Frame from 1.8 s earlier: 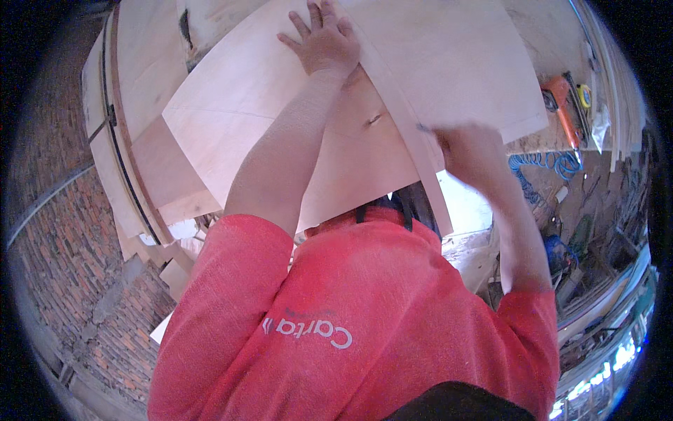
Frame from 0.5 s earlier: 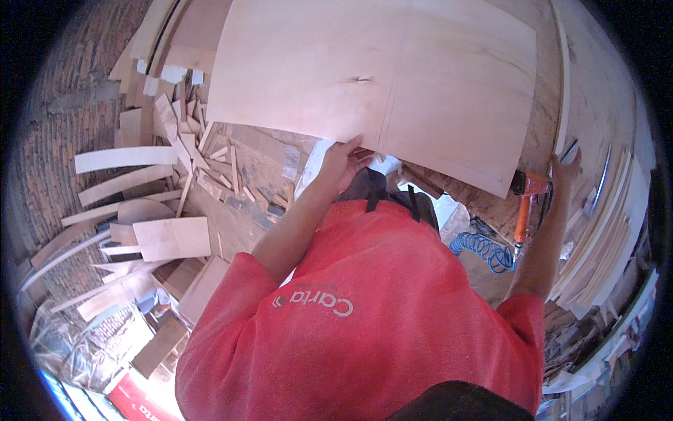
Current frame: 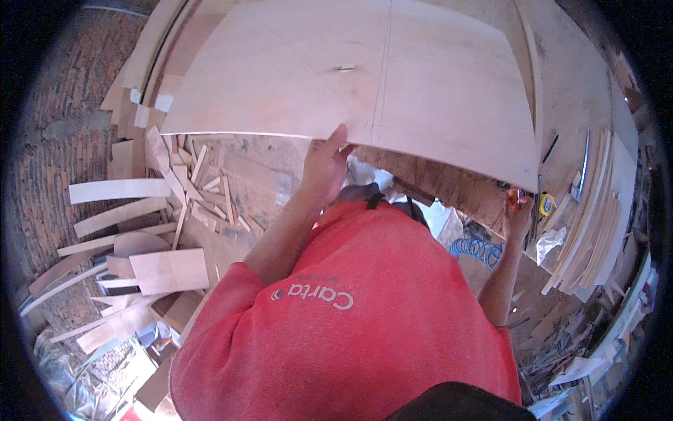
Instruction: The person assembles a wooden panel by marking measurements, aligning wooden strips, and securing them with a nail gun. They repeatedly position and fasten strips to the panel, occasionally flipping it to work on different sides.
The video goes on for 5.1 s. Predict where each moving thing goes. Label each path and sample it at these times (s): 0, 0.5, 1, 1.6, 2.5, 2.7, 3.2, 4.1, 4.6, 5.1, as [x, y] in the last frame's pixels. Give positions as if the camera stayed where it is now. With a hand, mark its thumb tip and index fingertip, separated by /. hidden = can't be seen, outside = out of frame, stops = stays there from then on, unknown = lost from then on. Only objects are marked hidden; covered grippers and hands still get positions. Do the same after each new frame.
large plywood panel: [349, 57] [349, 2] [344, 59] [368, 90] [375, 95] [374, 94] [372, 92] [360, 93] stops
orange pneumatic nail gun: [517, 202] [520, 189] [542, 242] [391, 153] [370, 151] [386, 155] [399, 165] [382, 122] [384, 112] [385, 99]
left hand: [341, 127]/[352, 127] [325, 7]/[352, 20] [344, 134]/[357, 139] [368, 159]/[371, 158] [381, 165]/[381, 164] [380, 164]/[377, 163] [376, 177]/[371, 184] [384, 96]/[362, 57] [379, 85]/[362, 55] [379, 87]/[363, 57]
right hand: [509, 194]/[520, 200] [507, 188]/[521, 190] [541, 230]/[541, 235] [411, 168]/[419, 153] [394, 170]/[402, 154] [408, 169]/[419, 152] [415, 177]/[427, 162] [401, 137]/[408, 122] [400, 123]/[406, 112] [404, 111]/[414, 105]

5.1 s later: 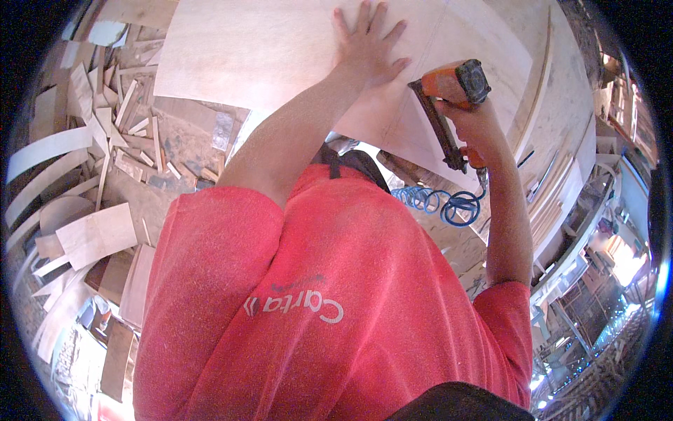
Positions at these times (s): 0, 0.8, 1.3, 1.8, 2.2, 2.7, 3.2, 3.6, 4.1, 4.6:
orange pneumatic nail gun: [451, 99] [465, 70] [471, 61] [480, 48] [479, 37] [468, 34] [475, 31] [492, 7] [489, 2] [486, 9]
right hand: [437, 100]/[444, 96] [453, 70]/[460, 74] [457, 58]/[466, 65] [465, 47]/[474, 53] [466, 32]/[476, 40] [455, 26]/[454, 25] [454, 22]/[455, 21] outside/[487, 8] outside/[483, 2] [474, 1]/[482, 9]

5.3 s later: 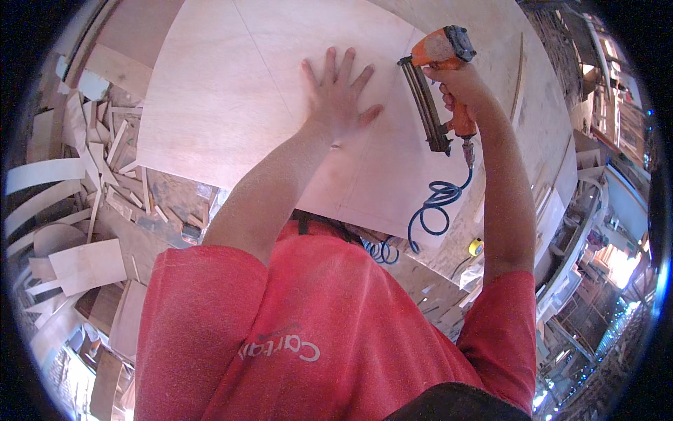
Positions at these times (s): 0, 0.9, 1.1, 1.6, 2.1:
orange pneumatic nail gun: [437, 72] [436, 136] [431, 210] [463, 258] [481, 183]
left hand: [380, 107]/[372, 65] [376, 107]/[371, 64] [369, 112]/[365, 63] [347, 110]/[351, 65] [309, 141]/[295, 108]
right hand: [424, 68]/[434, 74] [424, 132]/[427, 141] [427, 208]/[425, 207] [464, 257]/[466, 247] [474, 189]/[487, 188]

